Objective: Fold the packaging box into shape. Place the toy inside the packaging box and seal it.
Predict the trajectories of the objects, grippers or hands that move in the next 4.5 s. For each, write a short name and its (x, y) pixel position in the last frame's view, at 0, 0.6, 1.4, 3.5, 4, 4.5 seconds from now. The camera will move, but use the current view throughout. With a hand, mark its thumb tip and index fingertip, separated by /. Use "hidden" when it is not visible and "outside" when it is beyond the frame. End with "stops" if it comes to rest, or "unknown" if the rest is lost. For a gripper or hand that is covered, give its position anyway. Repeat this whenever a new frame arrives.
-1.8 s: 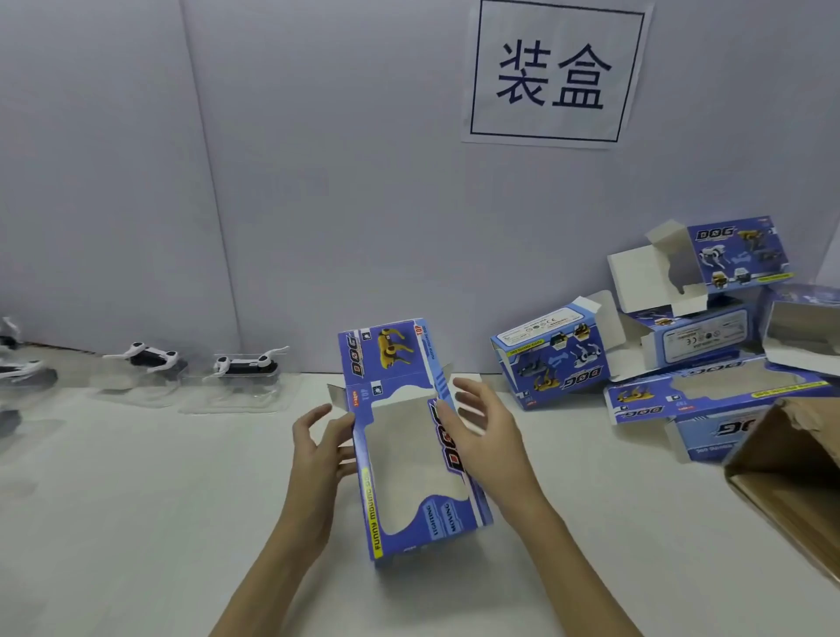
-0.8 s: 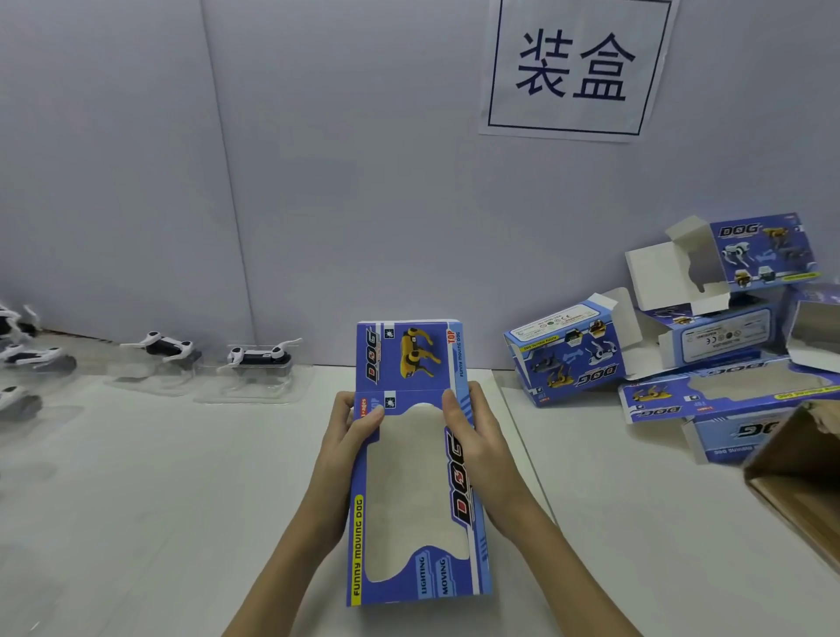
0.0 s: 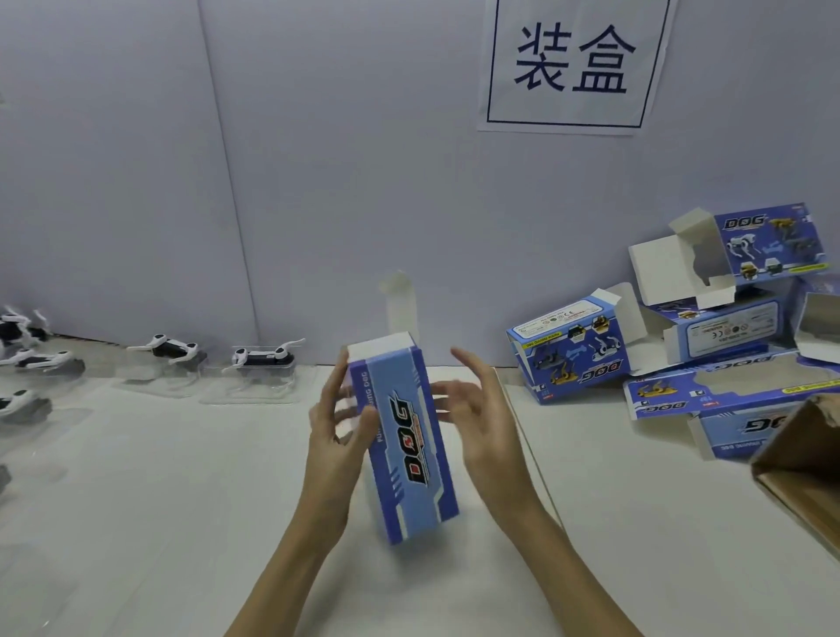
blue DOG toy box: (404, 440) (416, 465) (409, 467) hidden hidden (355, 406)
robot dog toy in clear tray: hidden hidden hidden outside outside (384, 333)
left hand: (375, 407)/(355, 358) (382, 397)/(363, 375) (370, 402)/(363, 393) unknown
right hand: (446, 386)/(450, 353) (449, 389)/(450, 380) (438, 404)/(440, 385) (225, 496)/(233, 490) outside/(8, 571) (375, 375)/(391, 350)

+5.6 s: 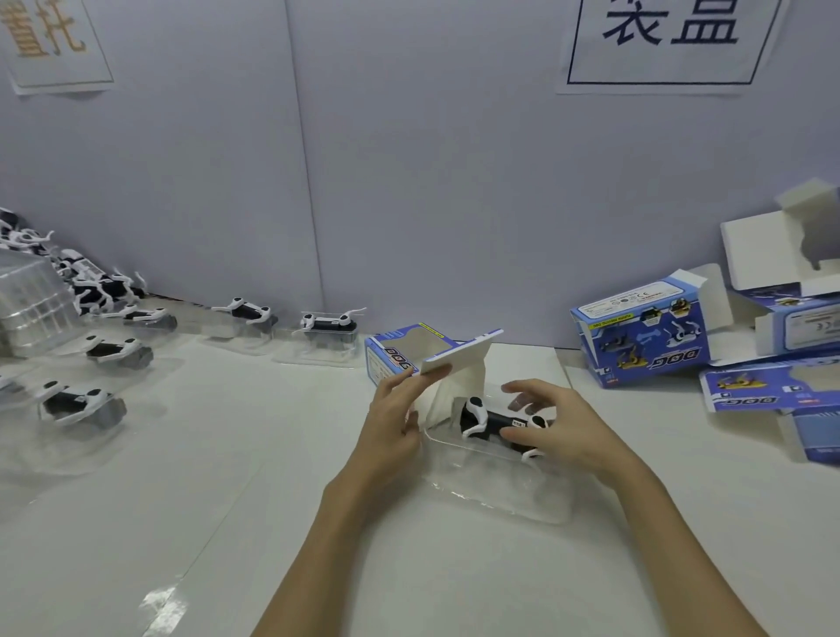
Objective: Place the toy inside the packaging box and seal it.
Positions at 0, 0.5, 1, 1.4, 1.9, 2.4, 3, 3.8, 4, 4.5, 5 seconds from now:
blue DOG toy box: (423, 368) (423, 373) (417, 377) (431, 380) (456, 387) (500, 396) (502, 434) (510, 434) (499, 434) (462, 380) (442, 386)
robot dog toy in clear tray: (501, 431) (507, 420) (476, 410) (464, 406) (466, 401) (495, 366) (499, 365) hidden hidden hidden hidden
left hand: (397, 426)/(445, 366) (439, 435)/(456, 366) (441, 433)/(457, 362) (459, 421)/(462, 367) (442, 403)/(457, 359) (482, 399)/(431, 333) (477, 390)/(469, 360) (493, 382)/(468, 351) (476, 375)/(456, 344) (508, 422)/(431, 323) (484, 434)/(446, 333)
right hand: (504, 436)/(503, 394) (508, 416)/(523, 380) (522, 402)/(515, 372) (489, 416)/(506, 377) (494, 405)/(505, 386) (568, 344)/(556, 351) (557, 349)/(529, 342) (594, 354)/(551, 349) (541, 349)/(541, 349) (512, 360)/(521, 349) (498, 378)/(504, 329)

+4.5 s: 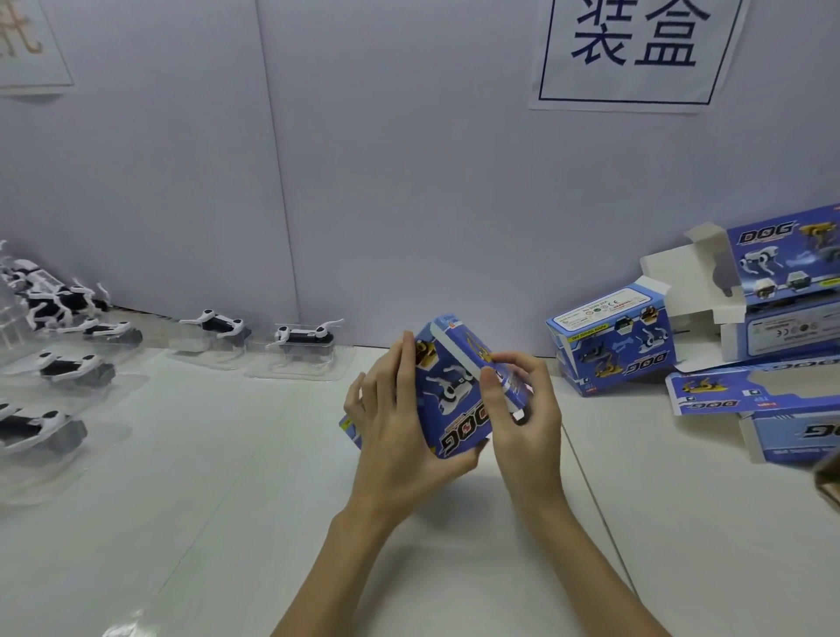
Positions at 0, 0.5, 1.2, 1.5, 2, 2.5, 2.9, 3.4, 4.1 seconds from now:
blue DOG toy box: (440, 394) (420, 400) (421, 402) (417, 402) (428, 400) stops
left hand: (487, 436)/(407, 337) (463, 448)/(423, 346) (466, 446)/(432, 349) (459, 443)/(459, 364) (476, 433)/(447, 351) (477, 430)/(430, 346) (479, 430)/(446, 355) (474, 426)/(431, 347) (481, 430)/(432, 342)
right hand: (490, 373)/(498, 361) (476, 392)/(482, 341) (478, 391)/(481, 345) (478, 385)/(471, 339) (491, 371)/(488, 338) (491, 376)/(473, 335) (486, 372)/(472, 332) (461, 387)/(466, 337) (467, 391)/(469, 346)

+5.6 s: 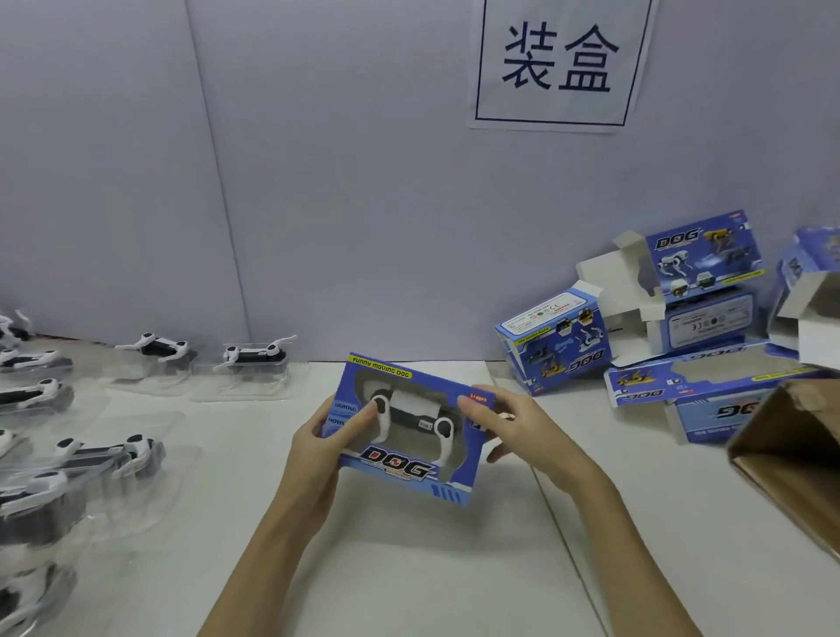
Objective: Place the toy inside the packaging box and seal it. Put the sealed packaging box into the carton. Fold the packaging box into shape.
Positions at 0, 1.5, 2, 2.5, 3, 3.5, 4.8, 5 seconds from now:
blue DOG toy box: (555, 341) (542, 338) (420, 376) (366, 397) (361, 397) (340, 397) (347, 390) (345, 388)
left hand: (377, 407)/(372, 394) (380, 417)/(396, 444) (346, 382)/(375, 390) (367, 394)/(381, 387) (360, 396)/(369, 383) (326, 393)/(348, 378) (339, 396)/(349, 383) (333, 391)/(346, 381)
right hand: (460, 399)/(462, 395) (511, 370)/(524, 337) (443, 419)/(440, 371) (402, 433)/(407, 380) (405, 436)/(402, 387) (401, 431)/(433, 380) (407, 420)/(434, 381) (407, 426)/(432, 382)

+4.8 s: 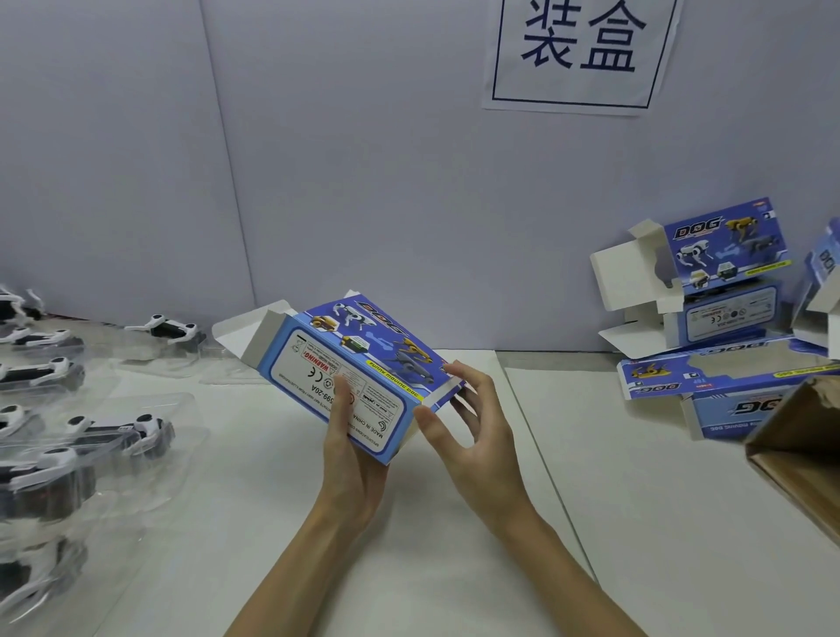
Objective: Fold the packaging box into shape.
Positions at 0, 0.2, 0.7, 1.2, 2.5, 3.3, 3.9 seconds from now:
blue DOG toy box: (357, 374) (354, 372) (380, 382) (389, 374) (457, 386) (412, 407) (439, 378)
left hand: (348, 380)/(358, 368) (342, 375)/(355, 365) (383, 378)/(386, 374) (401, 389)/(384, 375) (412, 385)/(410, 385) (473, 393)/(464, 321) (461, 328)/(462, 301)
right hand: (418, 406)/(446, 367) (418, 413)/(443, 369) (409, 436)/(456, 356) (465, 378)/(499, 342) (526, 349)/(534, 320) (487, 372)/(485, 326) (491, 373)/(495, 324)

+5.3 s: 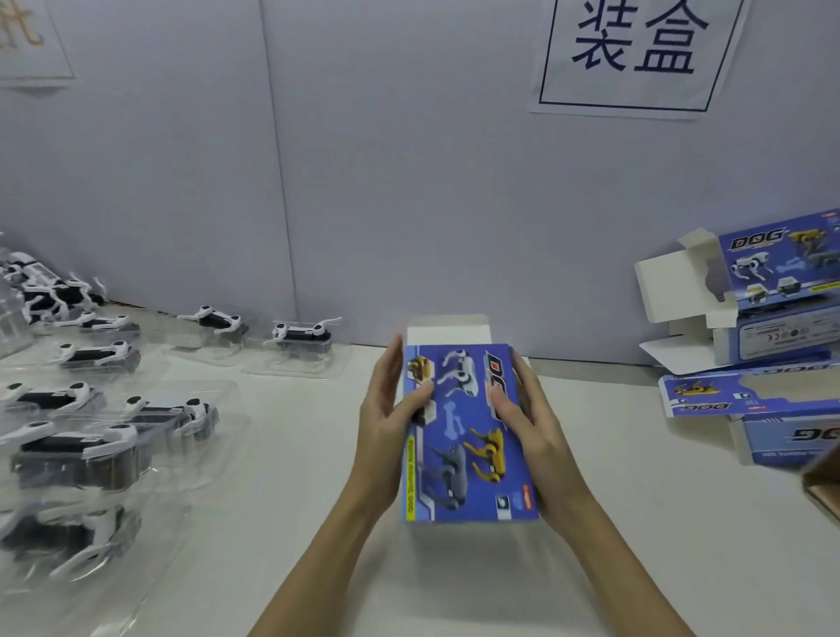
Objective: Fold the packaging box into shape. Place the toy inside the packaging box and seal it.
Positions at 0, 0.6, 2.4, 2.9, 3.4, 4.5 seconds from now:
blue DOG toy box: (466, 431) (484, 467) hidden hidden (371, 401) (378, 393)
robot dog toy in clear tray: (76, 460) (76, 460) (76, 460) (48, 429) (464, 328) (510, 436)
left hand: (427, 380)/(404, 338) (449, 372)/(445, 374) unknown
right hand: (489, 391)/(501, 357) (532, 376)/(521, 380) unknown

